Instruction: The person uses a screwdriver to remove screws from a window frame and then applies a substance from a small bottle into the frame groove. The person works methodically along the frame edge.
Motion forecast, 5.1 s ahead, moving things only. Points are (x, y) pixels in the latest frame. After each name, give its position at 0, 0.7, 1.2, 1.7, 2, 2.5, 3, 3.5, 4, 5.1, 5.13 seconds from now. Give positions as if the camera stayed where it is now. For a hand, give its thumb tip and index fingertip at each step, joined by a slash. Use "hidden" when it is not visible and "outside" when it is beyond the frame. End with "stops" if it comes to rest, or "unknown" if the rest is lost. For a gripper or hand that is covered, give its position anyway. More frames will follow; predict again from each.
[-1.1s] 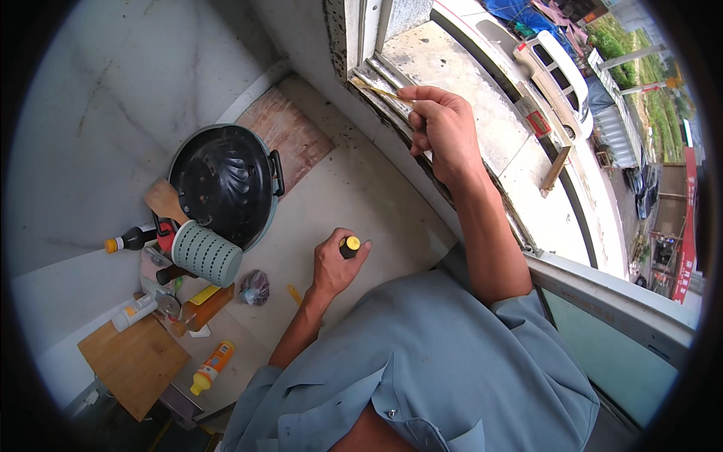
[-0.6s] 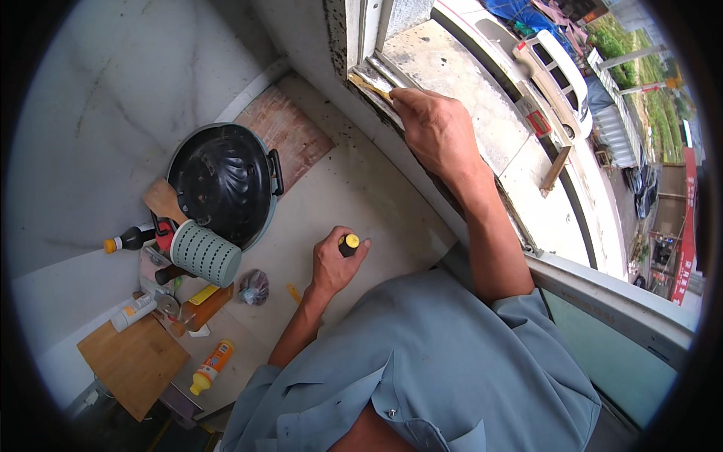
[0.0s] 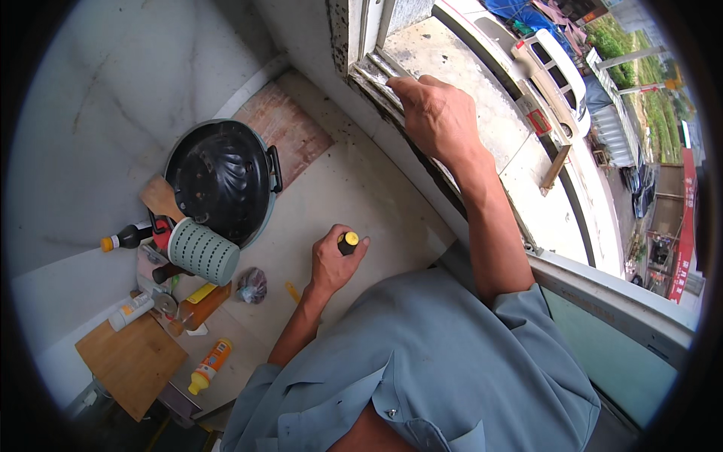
small yellow-handled brush: (381, 84) (379, 86) (384, 84) (387, 90) (384, 95) (384, 83) (381, 92) (387, 96) (391, 92) (414, 101) (413, 101)
black and yellow screwdriver: (346, 244) (345, 245) (345, 245) (344, 247) (346, 243) (329, 216) (328, 214) (324, 213) stops
left hand: (367, 239)/(351, 234) (366, 240)/(350, 236) (366, 240)/(350, 236) (364, 241)/(348, 237) (367, 238)/(351, 233) (351, 213)/(332, 206) (348, 212)/(331, 204) (336, 212)/(324, 203) (330, 210)/(319, 204) stops
right hand: (410, 94)/(395, 90) (405, 99)/(402, 105) (407, 104)/(406, 106) (406, 111)/(405, 114) (406, 110)/(406, 117) (408, 105)/(408, 110) (404, 103)/(405, 111) (412, 106)/(410, 116) (412, 110)/(409, 110) (433, 111)/(433, 121) (433, 112)/(433, 122)

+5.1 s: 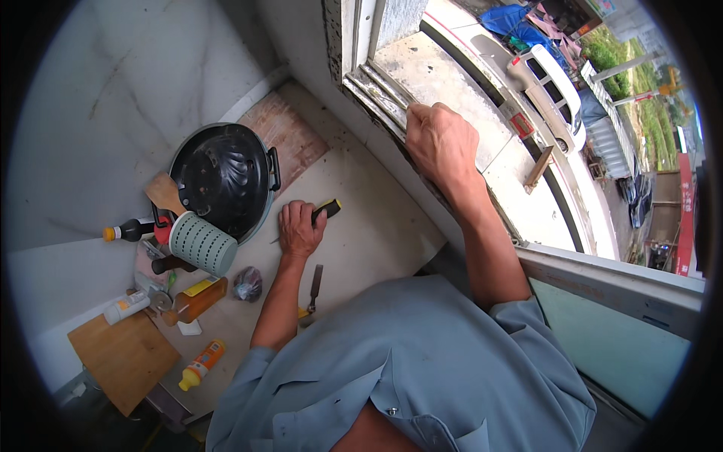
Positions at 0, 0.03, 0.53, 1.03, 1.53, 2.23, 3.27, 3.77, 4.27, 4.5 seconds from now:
small yellow-handled brush: (400, 106) (399, 106) (396, 101) (376, 84) (378, 85) (470, 45) (399, 105) (395, 102) (378, 85) (373, 80)
right hand: (417, 114)/(418, 125) (417, 116)/(418, 126) (419, 110)/(415, 120) (393, 90)/(388, 93) (395, 93)/(393, 104) (482, 62)/(478, 59) (418, 119)/(410, 109) (413, 113)/(407, 110) (398, 94)/(389, 95) (388, 90)/(381, 90)

